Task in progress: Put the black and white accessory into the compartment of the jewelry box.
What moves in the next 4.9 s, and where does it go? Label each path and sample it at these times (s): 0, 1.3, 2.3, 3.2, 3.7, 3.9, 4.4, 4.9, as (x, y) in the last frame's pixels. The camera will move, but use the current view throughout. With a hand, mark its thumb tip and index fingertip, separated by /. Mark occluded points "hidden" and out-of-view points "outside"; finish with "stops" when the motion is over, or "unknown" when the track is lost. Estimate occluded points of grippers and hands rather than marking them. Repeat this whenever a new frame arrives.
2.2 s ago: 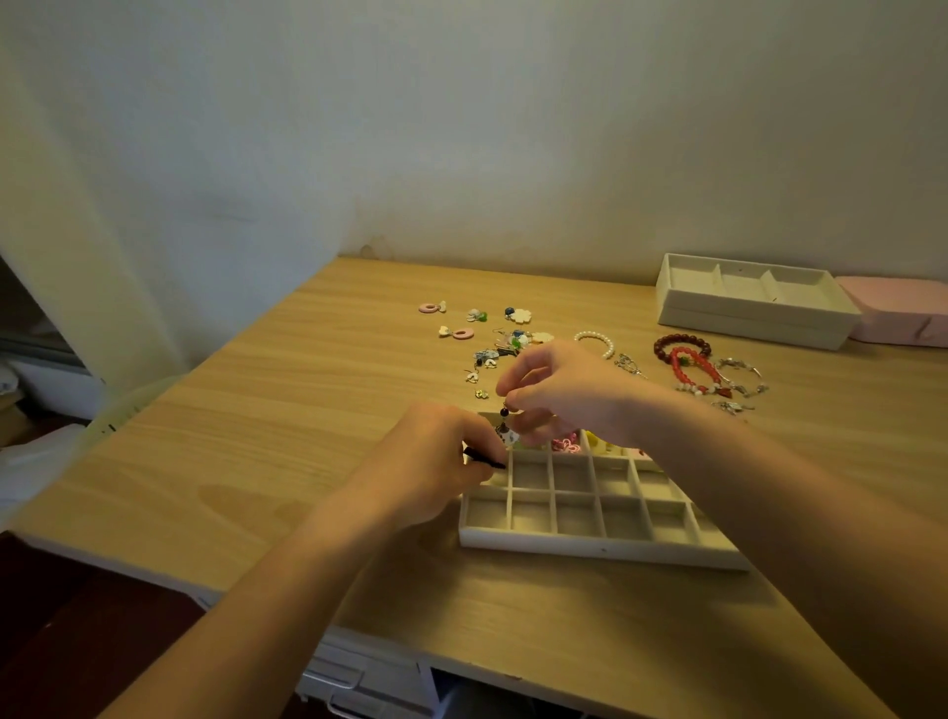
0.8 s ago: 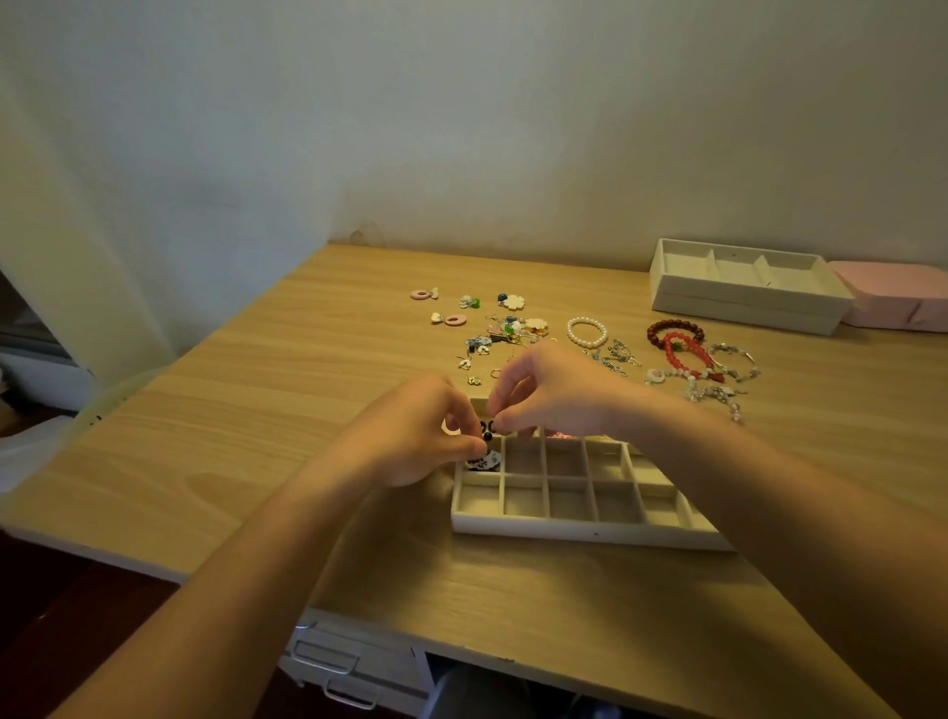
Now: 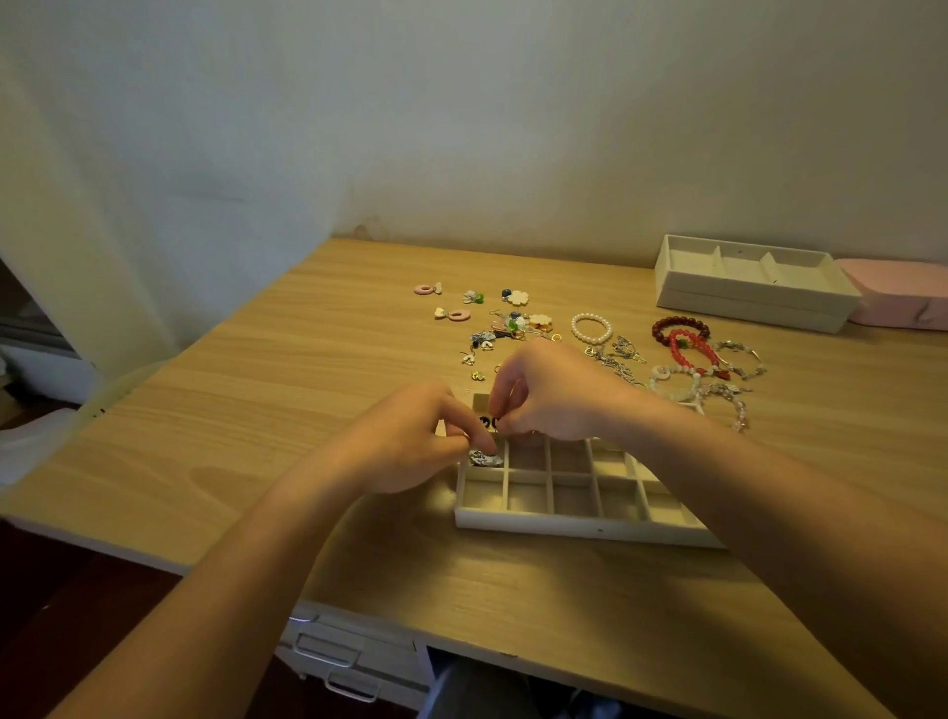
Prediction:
black and white fan tassel earring: (483, 340) (483, 340) (483, 340) (540, 290) (552, 299) (554, 302) (556, 304) (535, 289)
left hand: (473, 436)/(497, 449) (463, 418)/(491, 432) (494, 337)/(486, 331) (536, 284)/(538, 277) (543, 296)/(544, 288) (535, 307)/(544, 290) (546, 317)/(550, 293) (523, 262)/(515, 250)
right hand: (496, 427)/(487, 416) (508, 390)/(487, 410) (529, 309)/(510, 315) (545, 306)/(539, 302) (542, 314)/(538, 294) (558, 330)/(547, 308) (555, 304)/(557, 304) (545, 296)/(535, 312)

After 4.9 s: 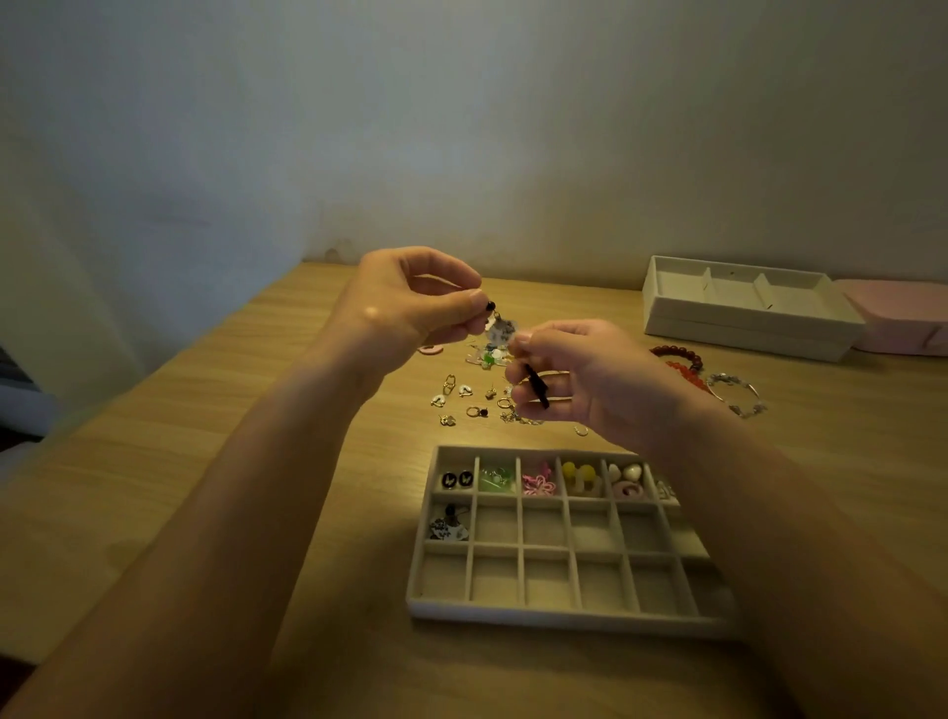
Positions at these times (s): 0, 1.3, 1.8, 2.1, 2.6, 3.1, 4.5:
black and white fan tassel earring: (501, 334) (434, 481) (437, 488) (446, 487) (437, 490) (435, 487) (448, 521)
left hand: (485, 303)/(477, 289) (418, 444)/(430, 440) (425, 447)/(436, 443) (428, 450)/(441, 443) (421, 454)/(436, 447) (418, 449)/(433, 444) (443, 499)/(448, 472)
right hand: (514, 340)/(504, 357) (468, 508)/(454, 501) (480, 495)/(453, 497) (472, 472)/(459, 476) (457, 492)/(438, 492) (455, 518)/(454, 511) (455, 505)/(455, 506)

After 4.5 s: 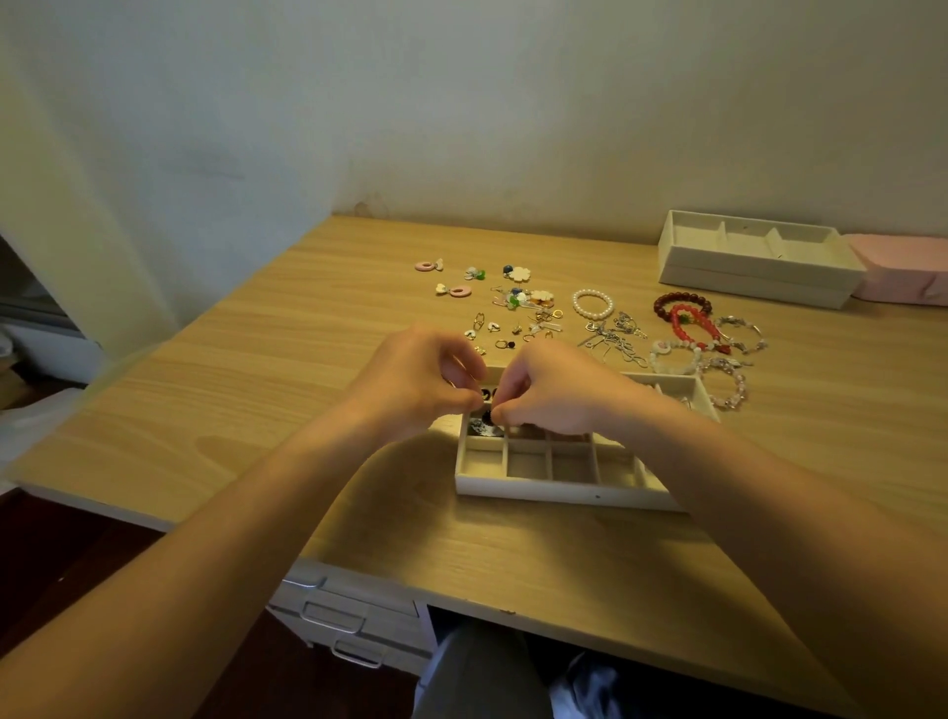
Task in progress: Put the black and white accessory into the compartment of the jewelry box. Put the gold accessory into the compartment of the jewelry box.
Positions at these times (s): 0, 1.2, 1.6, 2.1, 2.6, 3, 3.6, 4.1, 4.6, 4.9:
gold earring with black bead: (505, 344) (505, 344) (505, 344) (503, 343) (541, 313) (547, 300) (547, 310) (526, 358) (529, 404) (525, 428)
left hand: (481, 405)/(486, 381) (467, 359)/(483, 349) (459, 305)/(468, 298) (462, 284)/(468, 278) (544, 327)/(545, 297) (545, 310)/(542, 300) (542, 315)/(535, 301) (526, 367)/(515, 343) (531, 411)/(519, 389) (526, 418)/(525, 385)
right hand: (490, 412)/(490, 414) (532, 324)/(514, 340) (522, 322)/(513, 322) (504, 344)/(509, 343) (540, 304)/(540, 304) (553, 299)/(552, 298) (556, 312)/(547, 309) (540, 361)/(525, 357) (532, 399)/(523, 402) (537, 417)/(539, 420)

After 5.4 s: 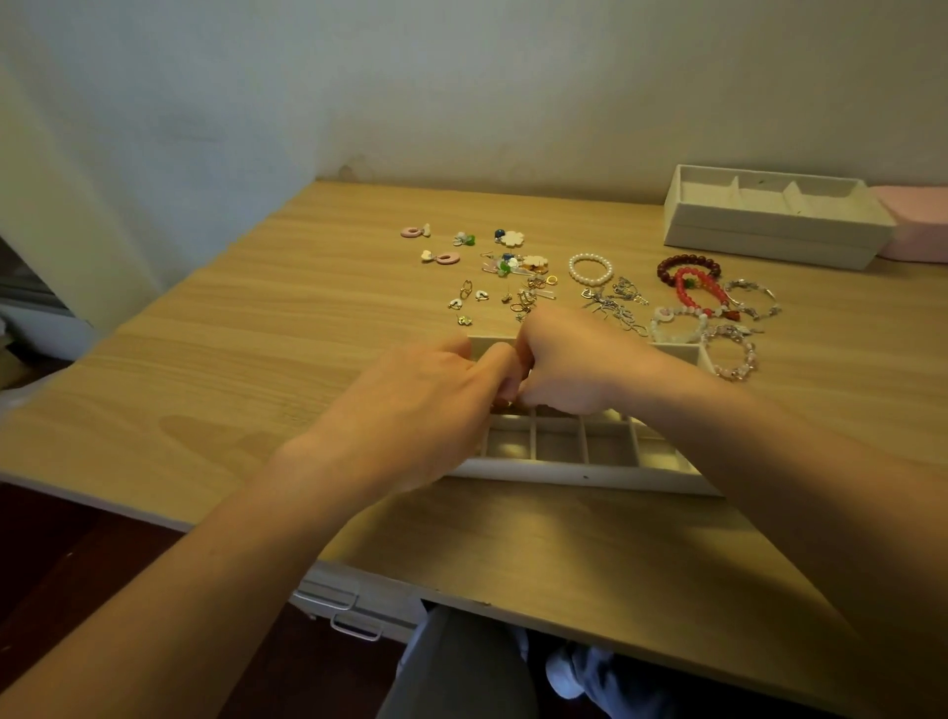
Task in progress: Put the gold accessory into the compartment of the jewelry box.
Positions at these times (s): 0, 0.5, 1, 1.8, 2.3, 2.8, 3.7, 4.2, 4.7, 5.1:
gold earring with black bead: hidden hidden hidden (517, 309) (517, 309) (522, 307) (542, 265) (534, 274) (529, 292) (515, 303)
left hand: (479, 398)/(505, 376) (458, 392)/(488, 378) (454, 324)/(477, 309) (472, 260)/(478, 254) (513, 289)/(523, 289) (528, 299)/(524, 291) (536, 267)/(536, 257) (536, 263)/(532, 257) (529, 296)/(527, 283) (522, 303)/(515, 294)
right hand: (528, 384)/(526, 390) (533, 368)/(510, 381) (540, 307)/(518, 316) (522, 296)/(516, 294) (548, 291)/(543, 292) (529, 279)/(518, 284) (552, 268)/(540, 257) (534, 277)/(540, 248) (527, 283)/(531, 277) (514, 311)/(515, 315)

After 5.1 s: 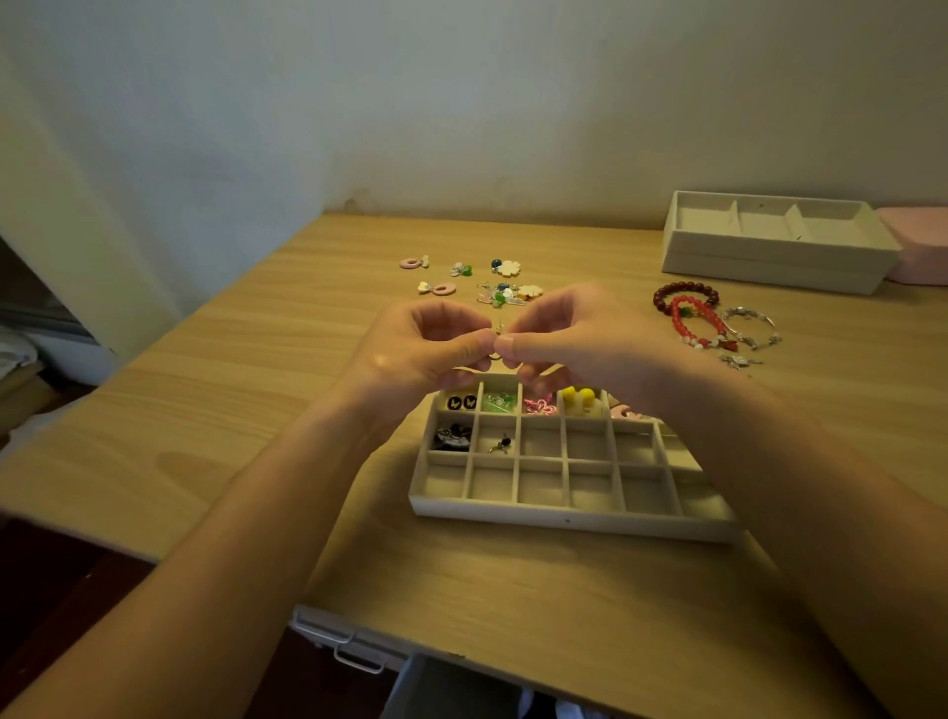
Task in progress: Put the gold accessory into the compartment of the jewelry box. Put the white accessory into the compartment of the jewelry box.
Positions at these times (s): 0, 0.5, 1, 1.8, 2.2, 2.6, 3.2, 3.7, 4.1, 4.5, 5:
gold earring with black bead: (496, 342) (496, 418) (491, 442) stops
small white and gold earring: (474, 326) (474, 326) (474, 326) (474, 326) (474, 326) (474, 326) (470, 322) (467, 319) (497, 269) (526, 271) (535, 275)
left hand: (500, 344)/(497, 333) (499, 417)/(502, 412) (492, 429)/(496, 427) (479, 410)/(509, 438) (467, 335)/(489, 346) (438, 315)/(458, 312) (443, 313)/(450, 314) (444, 302)/(450, 300) (495, 282)/(492, 261) (513, 279)/(525, 258) (523, 281)/(531, 273)
right hand: (495, 350)/(497, 353) (490, 422)/(497, 423) (504, 410)/(502, 413) (522, 377)/(500, 388) (556, 323)/(535, 335) (536, 302)/(520, 301) (467, 331)/(465, 323) (464, 320)/(473, 313) (506, 274)/(499, 265) (540, 278)/(529, 263) (543, 283)/(535, 265)

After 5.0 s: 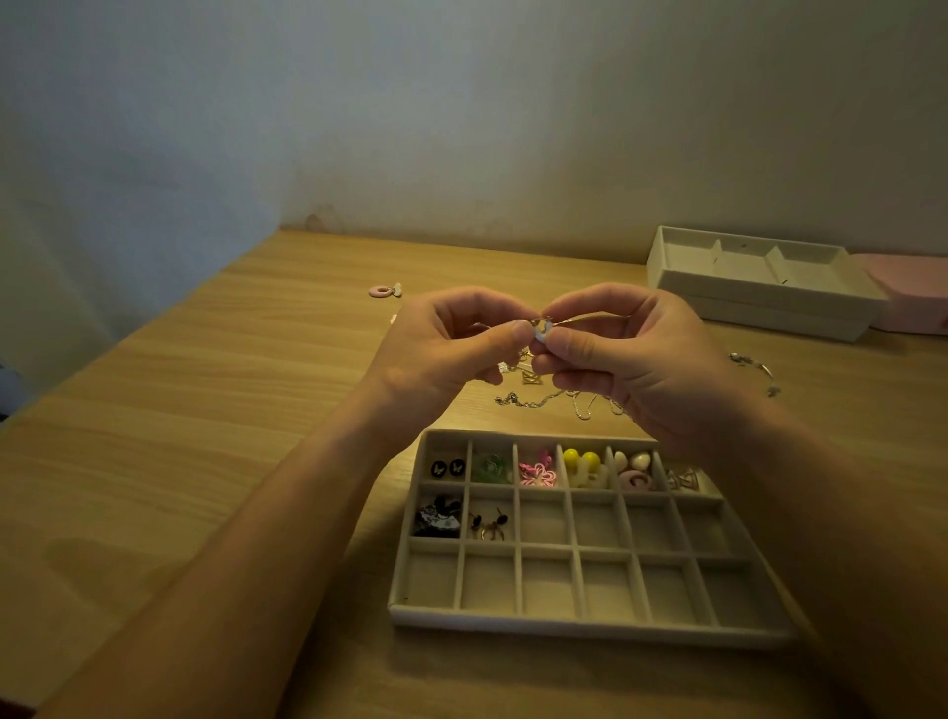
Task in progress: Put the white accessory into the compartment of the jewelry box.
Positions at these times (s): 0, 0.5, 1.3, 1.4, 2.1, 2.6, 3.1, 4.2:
small white and gold earring: (542, 329) (540, 334) (555, 408) (558, 418) (534, 523) stops
left hand: (525, 334)/(533, 323) (534, 341)/(539, 333) (550, 388)/(548, 399) (549, 381)/(551, 402) (516, 338)/(526, 368) (508, 332)/(519, 363) (435, 360)/(438, 358) (427, 375)/(432, 378)
right hand: (554, 341)/(540, 316) (555, 348)/(543, 328) (552, 398)/(548, 401) (559, 410)/(555, 414) (529, 504)/(526, 508) (525, 505)/(524, 509) (520, 430)/(524, 434) (564, 335)/(563, 344)

